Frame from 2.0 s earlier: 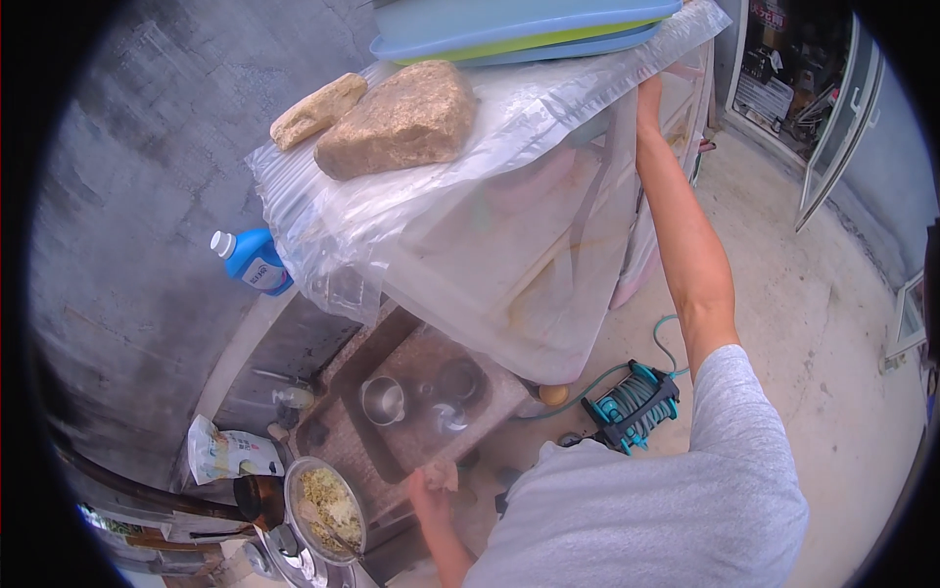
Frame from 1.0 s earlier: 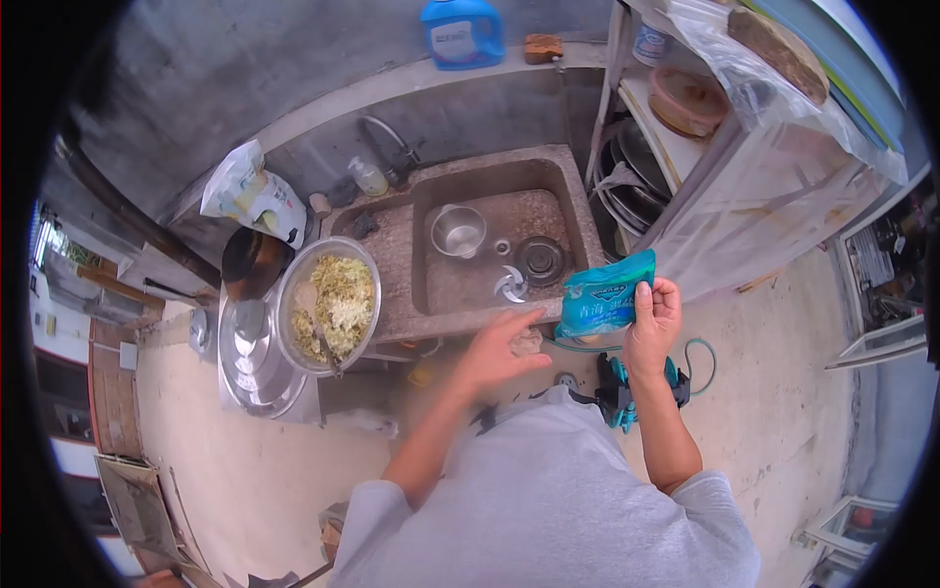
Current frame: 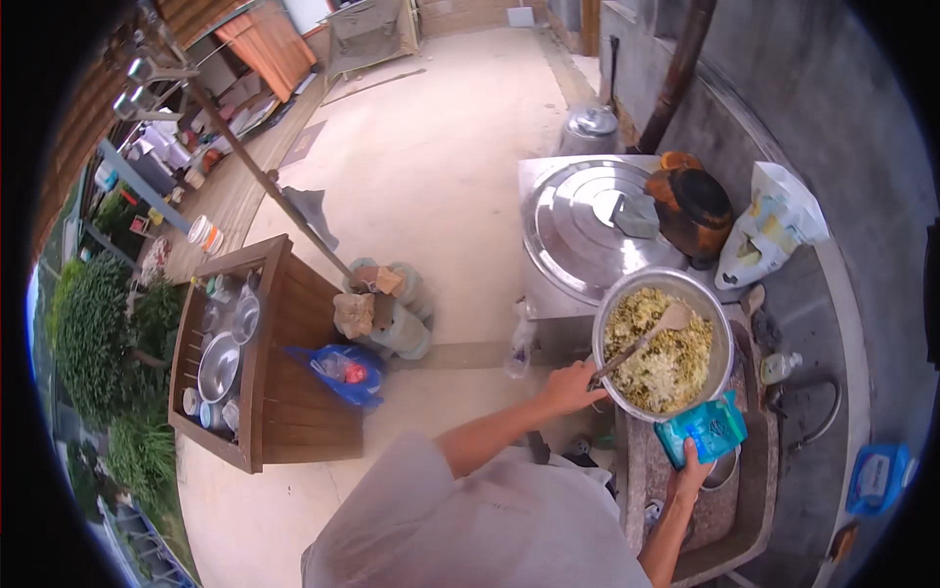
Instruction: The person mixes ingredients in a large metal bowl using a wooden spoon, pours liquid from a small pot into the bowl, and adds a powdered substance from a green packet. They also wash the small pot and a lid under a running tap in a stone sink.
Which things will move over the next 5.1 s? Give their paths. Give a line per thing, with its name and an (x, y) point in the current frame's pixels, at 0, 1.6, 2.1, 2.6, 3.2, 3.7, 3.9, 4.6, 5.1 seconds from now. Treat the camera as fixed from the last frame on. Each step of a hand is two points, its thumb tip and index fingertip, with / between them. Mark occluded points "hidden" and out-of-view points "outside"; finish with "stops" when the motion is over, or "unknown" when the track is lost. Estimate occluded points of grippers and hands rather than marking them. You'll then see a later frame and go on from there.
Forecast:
teal salt packet: (702, 431) (721, 327) (718, 317) (737, 341) (697, 332) (670, 374) (691, 378) (695, 400) (717, 361)
wooden spoon: (640, 343) (601, 324) (601, 323) (596, 323) (600, 318) (597, 318) (599, 318) (606, 320) (621, 328)
left hand: (603, 392)/(592, 369) (569, 353)/(561, 354) (566, 353)/(560, 354) (564, 352)/(562, 354) (563, 347)/(560, 349) (559, 347)/(556, 348) (564, 348)/(562, 349) (569, 350)/(567, 350) (585, 360)/(580, 360)
right hand: (689, 439)/(703, 421) (706, 343)/(717, 338) (711, 332)/(722, 326) (721, 357)/(731, 355) (686, 350)/(696, 349) (664, 392)/(672, 388) (677, 393)/(686, 392) (680, 414)/(688, 411) (703, 375)/(711, 375)

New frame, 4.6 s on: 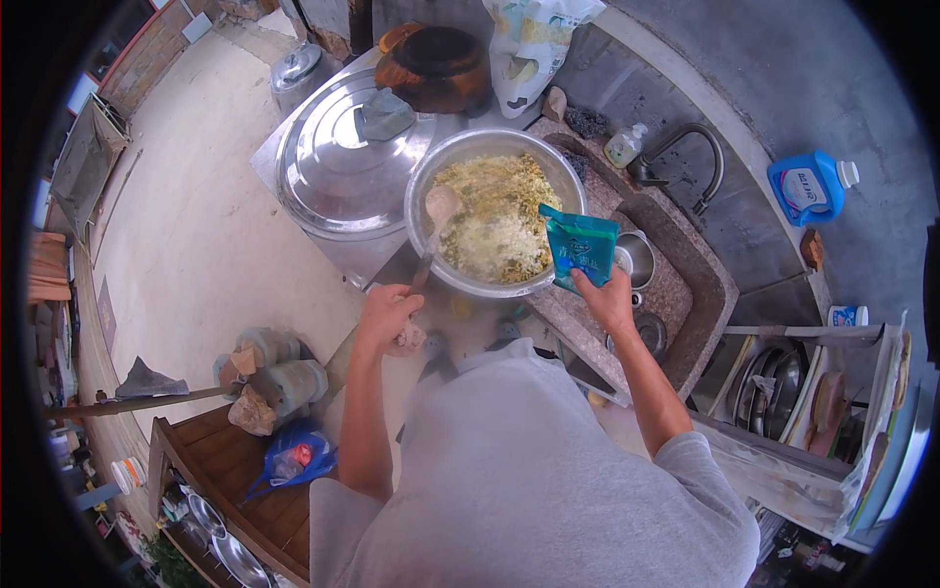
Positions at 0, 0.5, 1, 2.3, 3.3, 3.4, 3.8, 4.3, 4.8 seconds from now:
teal salt packet: (580, 247) (574, 194) (567, 195) (724, 434) (816, 524) (820, 522) (834, 508) hidden hidden
wooden spoon: (433, 237) (449, 233) (468, 248) (497, 211) stops
beige dishcloth: (408, 338) (435, 331) (478, 351) (496, 313) (658, 393) (654, 394) (643, 401) (650, 411) (641, 407)
left hand: (420, 297)/(419, 298) (443, 294)/(439, 294) (483, 314)/(473, 313) (528, 279)/(509, 274) (686, 369)/(682, 360) (681, 370)/(677, 360) (672, 375)/(668, 367) (674, 384)/(668, 376) (664, 379)/(658, 370)
right hand: (576, 271)/(582, 261) (570, 218)/(578, 210) (572, 214)/(574, 201) (719, 442)/(721, 430) (814, 517)/(816, 517) (816, 514)/(820, 512) (831, 496)/(832, 495) (829, 476)/(831, 472) (822, 482)/(823, 476)

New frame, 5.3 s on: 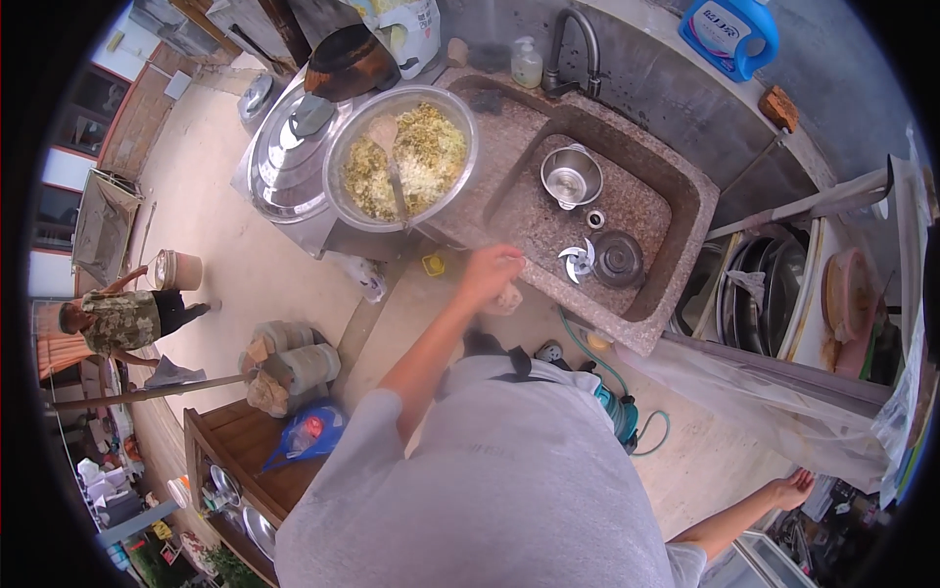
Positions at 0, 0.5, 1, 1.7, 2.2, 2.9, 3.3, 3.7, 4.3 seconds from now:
beige dishcloth: (502, 300) (402, 296) (352, 331) (377, 340) (380, 334) (370, 338) (363, 347) (358, 350) (355, 349)
left hand: (511, 264)/(509, 258) (409, 260)/(411, 254) (336, 295)/(340, 291) (356, 305)/(358, 301) (361, 298)/(363, 295) (349, 304)/(351, 300) (340, 310)/(342, 307) (333, 316)/(336, 312) (329, 316)/(332, 313)
right hand: (804, 468)/(806, 459) (591, 376)/(590, 374) (539, 265)/(536, 262) (539, 248)/(535, 244) (542, 247)/(539, 244) (531, 249)/(529, 247) (521, 248)/(518, 245) (511, 244)/(508, 242) (503, 240)/(501, 237)

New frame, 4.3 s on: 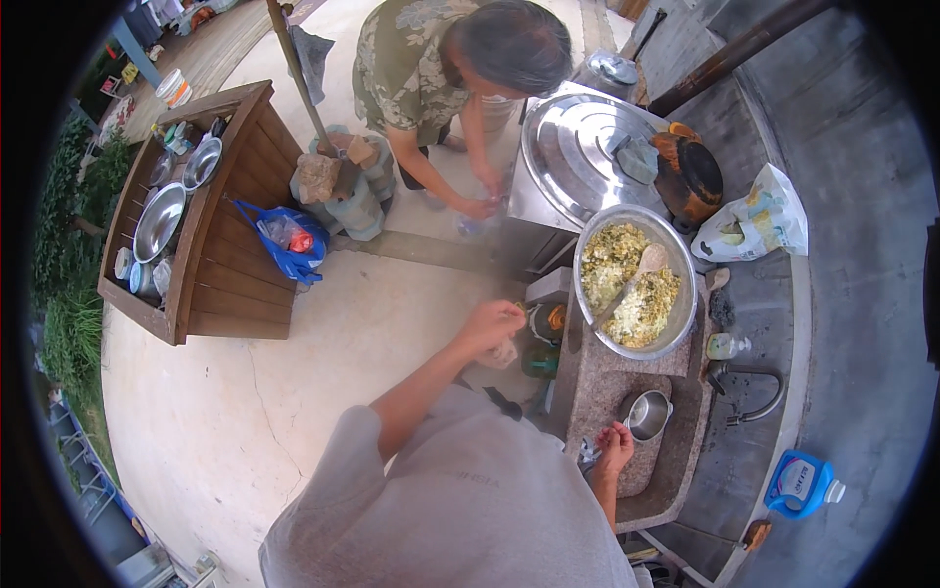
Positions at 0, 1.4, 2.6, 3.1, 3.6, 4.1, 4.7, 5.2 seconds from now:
beige dishcloth: (499, 354) (486, 325) (614, 416) (669, 421) (697, 429) (701, 419) (708, 393) (695, 399)
chopper blade with white shaft: (587, 453) (587, 453) (587, 453) (587, 453) (593, 450) (683, 434) (691, 419) (694, 428)
left hand: (526, 319)/(524, 316) (504, 298)/(502, 295) (636, 408)/(630, 407) (687, 408)/(683, 410) (705, 423)/(705, 422) (719, 412)/(716, 414) (720, 389)/(718, 387) (710, 393)/(704, 393)
right hand: (616, 427)/(616, 423) (609, 425)/(609, 420) (709, 398)/(728, 392) (684, 430)/(692, 426) (597, 454)/(597, 458) (688, 441)/(687, 445) (699, 429)/(697, 429) (700, 440)/(698, 441)

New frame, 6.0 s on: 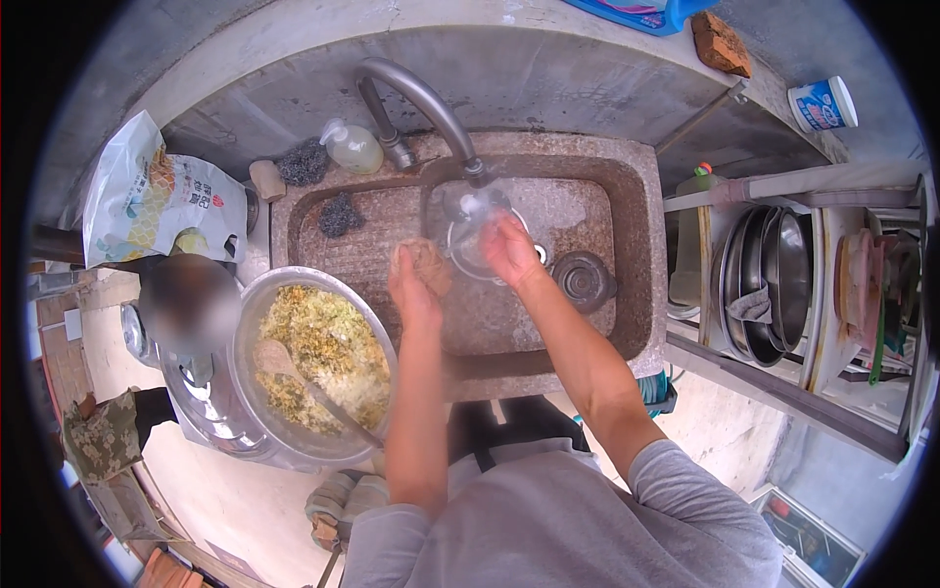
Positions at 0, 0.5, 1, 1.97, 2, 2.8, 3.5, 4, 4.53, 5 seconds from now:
beige dishcloth: (429, 266) (426, 265) (448, 263) (457, 295) (469, 294) (467, 271) (480, 322) (519, 331) (509, 296) (492, 306)
small steel pot: (486, 241) (486, 241) (486, 241) (480, 240) (492, 239) (479, 204) (490, 248) (510, 251) (471, 213) (514, 239)
chopper blade with white shaft: (473, 210) (473, 212) (480, 185) (569, 285) (579, 291) (581, 304) (608, 305) (610, 307) (606, 310) (616, 311)
left hand: (401, 247)/(406, 242) (406, 247)/(410, 241) (430, 240)/(435, 234) (472, 261)/(464, 270) (475, 262)/(467, 271) (457, 230)/(460, 242) (474, 292)/(486, 290) (502, 289)/(524, 287) (484, 256)/(503, 249) (496, 273)/(495, 280)
right hand: (497, 210)/(497, 208) (491, 215)/(491, 210) (499, 197)/(499, 190) (594, 290)/(593, 294) (598, 297)/(596, 299) (597, 309)/(597, 311) (621, 313)/(621, 312) (627, 314)/(625, 316) stops

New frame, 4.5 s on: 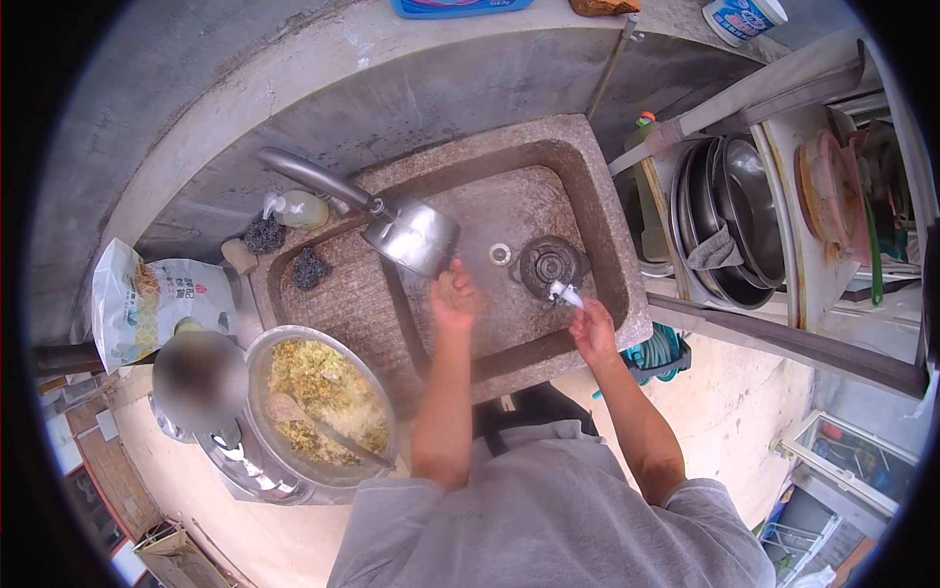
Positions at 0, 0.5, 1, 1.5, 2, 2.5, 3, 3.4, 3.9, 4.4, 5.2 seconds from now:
beige dishcloth: (467, 304) (454, 317) hidden hidden hidden (430, 315) (436, 315) (430, 309) hidden hidden hidden
small steel pot: (414, 237) (461, 249) (441, 248) (454, 234) (437, 264) (443, 243) (436, 236) (445, 239) (431, 273) (479, 296) (573, 232)
chopper blade with white shaft: (566, 294) (577, 292) (573, 291) (576, 286) (576, 293) (575, 294) (569, 289) (555, 296) (564, 305) (580, 305) (590, 317)
left hand: (435, 273)/(450, 262) (449, 286)/(452, 292) (420, 278)/(414, 284) (419, 258)/(418, 255) (402, 297)/(400, 290) (418, 273)/(420, 285) (426, 274)/(422, 283) (411, 267)/(416, 271) (413, 299)/(409, 297) (439, 333)/(436, 342) (499, 279)/(498, 283)
right hand: (587, 297)/(587, 299) (597, 296)/(595, 298) (594, 293)/(592, 294) (596, 292)/(595, 293) (597, 295)/(596, 297) (596, 298)/(595, 301) (592, 294)/(590, 294) (578, 298)/(576, 299) (587, 308)/(585, 309) (599, 312)/(599, 312) (612, 324)/(610, 325)

